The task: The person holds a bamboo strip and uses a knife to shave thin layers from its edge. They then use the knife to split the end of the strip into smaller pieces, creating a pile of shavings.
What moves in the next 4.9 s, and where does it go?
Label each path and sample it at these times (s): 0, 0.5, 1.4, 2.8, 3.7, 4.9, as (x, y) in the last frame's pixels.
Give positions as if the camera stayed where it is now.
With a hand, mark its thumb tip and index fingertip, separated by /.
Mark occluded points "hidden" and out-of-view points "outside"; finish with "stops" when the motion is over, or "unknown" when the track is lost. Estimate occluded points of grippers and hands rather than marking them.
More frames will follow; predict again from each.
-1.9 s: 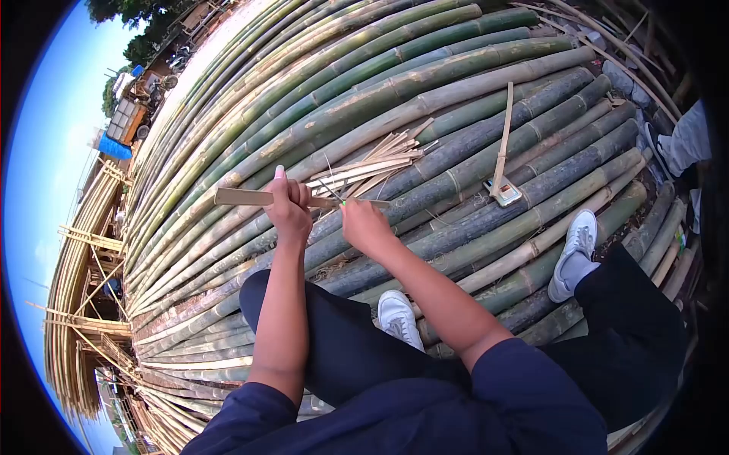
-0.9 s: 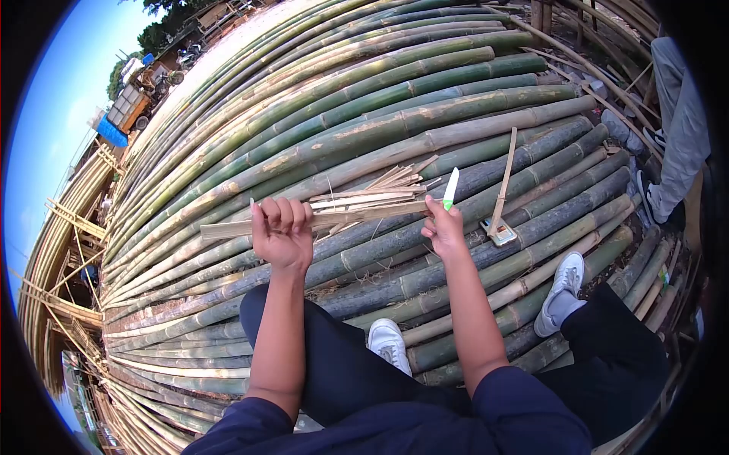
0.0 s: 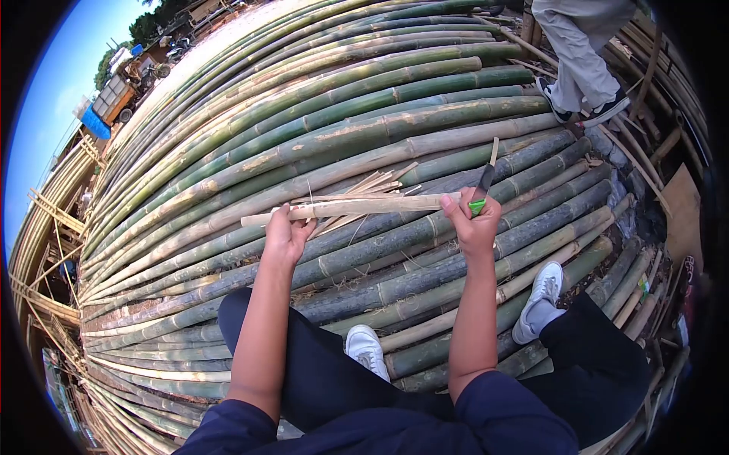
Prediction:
flat bamboo strip: (351, 207) (342, 208) (319, 223) (316, 244) (331, 229) (321, 238)
knife with green handle: (481, 193) (439, 206) (406, 191) (381, 210) (376, 217) (337, 235)
left hand: (286, 204)/(290, 205) (384, 243)/(357, 202) (309, 210)/(313, 198) (264, 222)/(296, 255) (251, 213)/(290, 236) (249, 222)/(282, 242)
right hand: (444, 199)/(467, 220) (416, 209)/(434, 226) (390, 209)/(409, 218) (369, 224)/(379, 224) (385, 225)/(381, 225) (348, 249)/(356, 249)

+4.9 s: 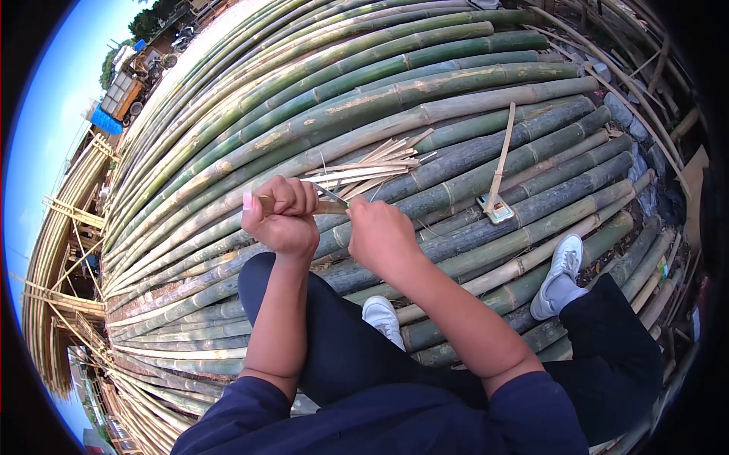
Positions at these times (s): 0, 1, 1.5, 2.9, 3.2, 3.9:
knife with green handle: (342, 204) (336, 218) (331, 224) (353, 211) (358, 206) (364, 208)
left hand: (242, 194)/(280, 212) (248, 218)/(284, 231) (241, 218)/(276, 232) (227, 212)/(269, 222) (297, 183)/(312, 215) (282, 172)/(298, 206)
right hand: (354, 218)/(363, 218) (350, 231)/(361, 238) (339, 240)/(351, 243) (360, 224)/(368, 227) (363, 218)/(370, 221) (368, 216)/(375, 219)

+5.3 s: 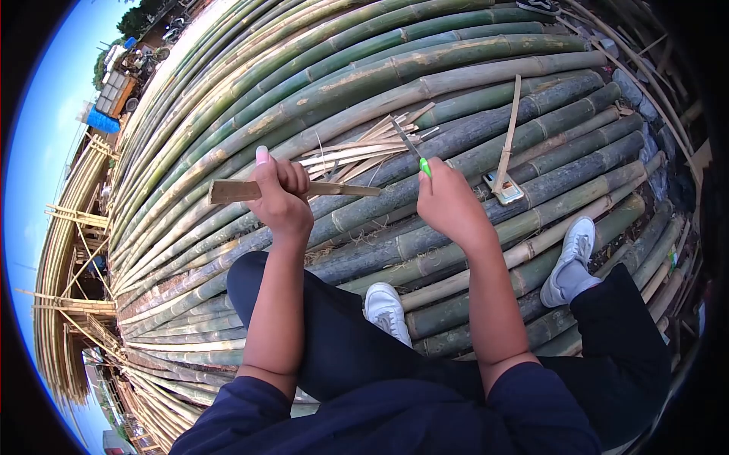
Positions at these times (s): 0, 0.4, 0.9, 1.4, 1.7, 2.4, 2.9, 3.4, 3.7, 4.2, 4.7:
knife with green handle: (418, 157) (399, 168) (352, 197) (354, 198) (384, 184) (357, 196) (355, 196) (363, 190) (366, 194) (368, 198) (374, 203)
left hand: (260, 155)/(276, 181) (260, 153)/(271, 187) (282, 156)/(294, 187) (307, 160)/(311, 190) (294, 150)/(301, 181) (297, 152)/(309, 184) (298, 152)/(309, 190) (306, 156)/(313, 192) (322, 161)/(327, 199) (311, 154)/(317, 189) (314, 151)/(322, 193)
right hand: (426, 175)/(429, 177) (407, 183)/(412, 189) (359, 212)/(368, 213) (361, 215)/(370, 218) (391, 191)/(397, 200) (363, 209)/(372, 215) (363, 211)/(372, 213) (371, 203)/(378, 209) (374, 213)/(380, 209) (386, 231)/(388, 214) (386, 236)/(391, 225)

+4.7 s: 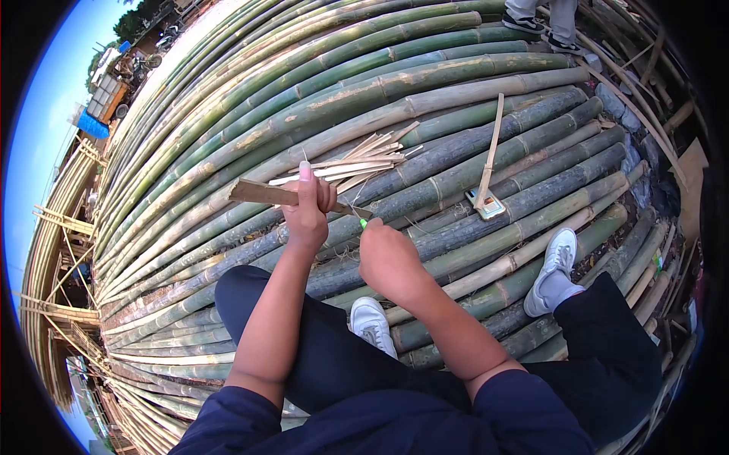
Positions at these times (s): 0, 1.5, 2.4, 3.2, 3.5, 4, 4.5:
flat bamboo strip: (300, 199) (317, 163) (326, 144) (308, 150) (289, 152) (282, 147) (270, 154)
knife with green handle: (360, 218) hidden (366, 175) (362, 184) (351, 188) (340, 193) (328, 198)
left hand: (305, 167)/(312, 207) (322, 131)/(330, 170) (344, 97)/(329, 134) (319, 125)/(315, 154) (290, 118)/(289, 145) (283, 117)/(284, 145) (275, 129)/(275, 160)
right hand: (371, 250)/(376, 239) (342, 214)/(354, 208) (385, 207)/(383, 205) (371, 204)/(378, 207) (361, 199)/(370, 208) (350, 205)/(359, 213) (340, 220)/(346, 216)

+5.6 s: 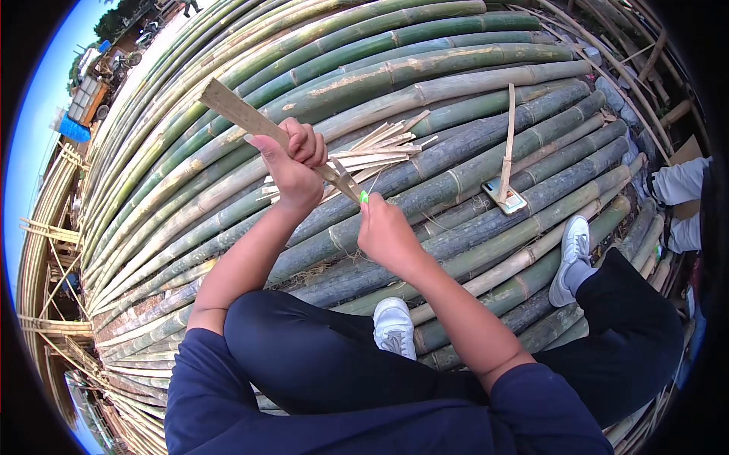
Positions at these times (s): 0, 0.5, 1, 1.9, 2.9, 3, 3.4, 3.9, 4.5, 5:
flat bamboo strip: (289, 146) (287, 144) (294, 141) (292, 141) (296, 142) (297, 142) (296, 144) (300, 144) stops
knife with green handle: (358, 191) (354, 182) (354, 185) (355, 184) (367, 202) (370, 197) (370, 187) (373, 201) (384, 214) (378, 179)
right hand: (363, 205)/(370, 212) (360, 195)/(366, 201) (361, 200)/(368, 208) (361, 203)/(368, 208) (372, 214)/(379, 214) (377, 208)/(384, 210) (377, 205)/(384, 209) (378, 209)/(385, 211) (386, 221)/(393, 224) (381, 199)/(386, 206)

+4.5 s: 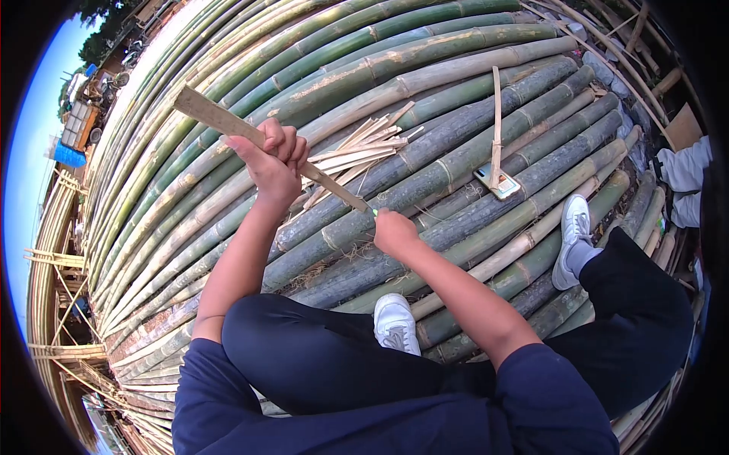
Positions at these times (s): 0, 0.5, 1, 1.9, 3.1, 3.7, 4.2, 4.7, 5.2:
knife with green handle: (372, 210) (361, 177) (368, 207) (364, 204) (372, 199) (376, 214) (363, 200) (373, 218) (377, 211)
right hand: (375, 218)/(383, 220) (365, 196)/(372, 203) (376, 220)/(380, 218) (368, 215)/(373, 218) (372, 206)/(376, 212) (377, 221)/(382, 223) (365, 217)/(372, 215) (375, 227)/(381, 230) (378, 217)/(383, 222)

